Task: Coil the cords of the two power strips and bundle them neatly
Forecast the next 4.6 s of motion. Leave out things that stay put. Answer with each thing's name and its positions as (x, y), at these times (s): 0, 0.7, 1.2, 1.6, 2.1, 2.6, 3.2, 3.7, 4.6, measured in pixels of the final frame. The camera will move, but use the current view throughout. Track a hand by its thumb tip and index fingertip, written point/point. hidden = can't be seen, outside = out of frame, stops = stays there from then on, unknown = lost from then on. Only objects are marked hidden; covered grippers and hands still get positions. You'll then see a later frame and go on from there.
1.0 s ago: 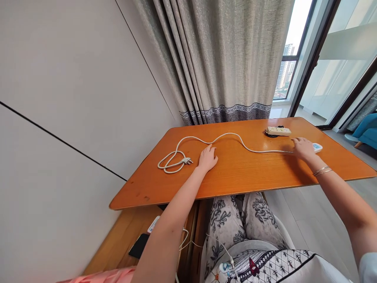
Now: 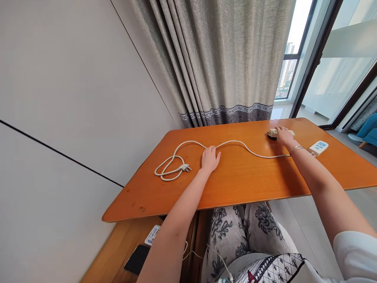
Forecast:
white power strip with white cord: (318, 148) (318, 148) (318, 148) (318, 148) (318, 148) (318, 148) (318, 148) (314, 147) (266, 151)
cream power strip with black cord: (280, 133) (254, 119) (294, 126) (318, 145) (327, 157) (330, 155) (332, 154) (331, 155) (271, 163)
left hand: (218, 152)/(217, 148) (239, 153)/(242, 148) (222, 128)/(214, 115) (190, 105)/(192, 103) (166, 123)/(176, 130) unknown
right hand: (279, 137)/(275, 128) (250, 127)/(250, 112) (285, 134)/(290, 114) (316, 151)/(317, 139) (334, 161)/(323, 155) (333, 160)/(317, 153) (252, 161)/(249, 148) (235, 139)/(234, 143) (233, 44)/(240, 67)

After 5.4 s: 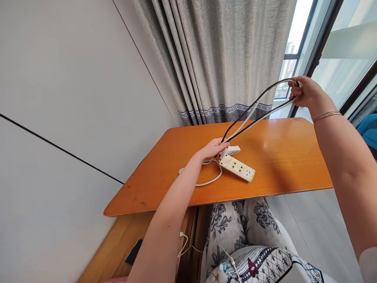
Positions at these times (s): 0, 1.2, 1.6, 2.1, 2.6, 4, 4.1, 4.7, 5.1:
white power strip with white cord: (232, 151) (227, 140) (222, 124) (222, 126) (237, 132) (236, 136) (237, 136) (245, 142) (247, 144)
cream power strip with black cord: (237, 167) (222, 159) (226, 141) (229, 141) (236, 149) (236, 153) (237, 153) (241, 159) (245, 161)
left hand: (234, 144)/(225, 149) (207, 124)/(209, 131) (206, 112)/(210, 121) (210, 113)/(214, 122) (217, 119)/(237, 131) (233, 130)/(229, 132) (233, 129)/(228, 128) (238, 137)/(238, 135) (246, 137)/(240, 139)
right hand: (293, 79)/(294, 82) (265, 144)/(268, 145) (263, 128)/(263, 128) (240, 140)/(240, 143) (238, 120)/(237, 127) (239, 125)/(241, 112) (240, 125)/(242, 112) (240, 126)/(245, 113) (242, 124)/(242, 119)

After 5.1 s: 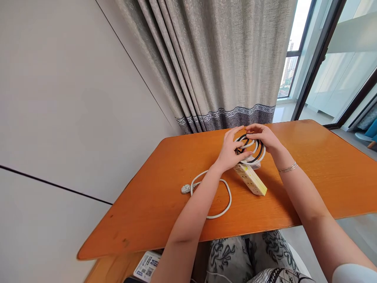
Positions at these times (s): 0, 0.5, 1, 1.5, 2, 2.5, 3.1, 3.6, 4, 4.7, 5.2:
white power strip with white cord: (253, 163) (253, 164) (255, 160) (255, 161) (252, 163) (256, 173) (271, 149) (287, 137) (265, 151) (252, 168) (271, 157)
cream power strip with black cord: (251, 179) (244, 180) (246, 182) (247, 182) (239, 175) (239, 176) (261, 159) (281, 152) (260, 160) (256, 178) (263, 166)
left hand: (252, 152)/(244, 154) (240, 136)/(237, 145) (255, 168)/(243, 130) (247, 166)/(247, 139) (241, 165)/(243, 129) (233, 150)/(244, 140) (240, 167)/(240, 149) (225, 164)/(223, 163) (205, 128)/(205, 132) (246, 141)/(245, 139) (266, 164)/(254, 133)
right hand: (246, 137)/(246, 130) (240, 142)/(237, 137) (246, 135)/(247, 134) (238, 138)/(253, 139) (245, 125)/(259, 130) (249, 133)/(264, 139) (305, 104)/(302, 116) (331, 103)/(333, 115) (282, 111)/(278, 118) (241, 133)/(238, 137) (293, 103)/(283, 114)

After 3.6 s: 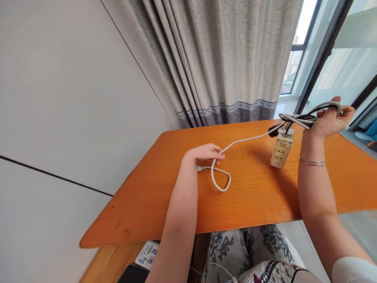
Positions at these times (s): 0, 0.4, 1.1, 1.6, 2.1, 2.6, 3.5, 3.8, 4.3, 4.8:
white power strip with white cord: (289, 134) (266, 147) (252, 163) (272, 153) (267, 151) (252, 145) (177, 147) (176, 147) (170, 151) (171, 152)
cream power strip with black cord: (282, 149) (261, 156) (256, 173) (263, 162) (259, 158) (257, 154) (179, 157) (173, 160) (165, 164) (168, 164)
left hand: (225, 159)/(223, 158) (206, 123)/(206, 126) (248, 136)/(246, 134) (266, 160)/(256, 128) (259, 159)/(242, 123) (259, 157)/(252, 138) (182, 153)/(177, 147) (181, 156)/(174, 147) (185, 152)/(189, 149) (188, 161)/(186, 150)
right hand: (335, 100)/(337, 112) (286, 106)/(281, 113) (243, 128)/(239, 132) (297, 99)/(286, 110) (306, 107)/(289, 112) (306, 106)/(295, 112) (241, 142)/(243, 142) (239, 144)/(241, 144) (238, 148)/(239, 147) (238, 149)/(238, 149)

